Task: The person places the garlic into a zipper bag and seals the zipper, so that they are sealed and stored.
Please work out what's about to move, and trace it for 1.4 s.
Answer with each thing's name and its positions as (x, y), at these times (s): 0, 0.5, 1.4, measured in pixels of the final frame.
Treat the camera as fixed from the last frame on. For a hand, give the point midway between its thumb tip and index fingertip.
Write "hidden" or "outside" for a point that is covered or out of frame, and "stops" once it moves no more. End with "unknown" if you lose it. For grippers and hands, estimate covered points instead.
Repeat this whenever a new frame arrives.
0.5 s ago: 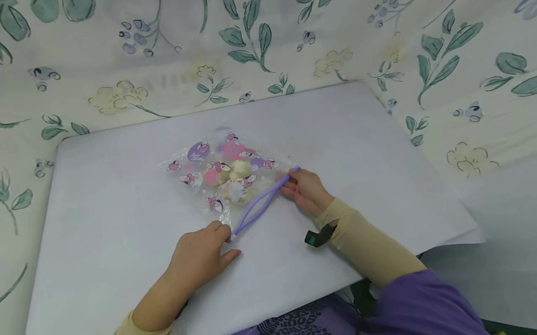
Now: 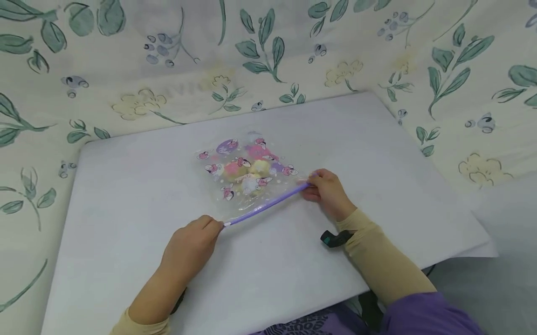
clear cartoon-printed zipper bag with garlic: (249, 174) (239, 175) (237, 176)
left hand: (207, 227) (187, 219) (183, 223)
right hand: (294, 179) (256, 186) (199, 222)

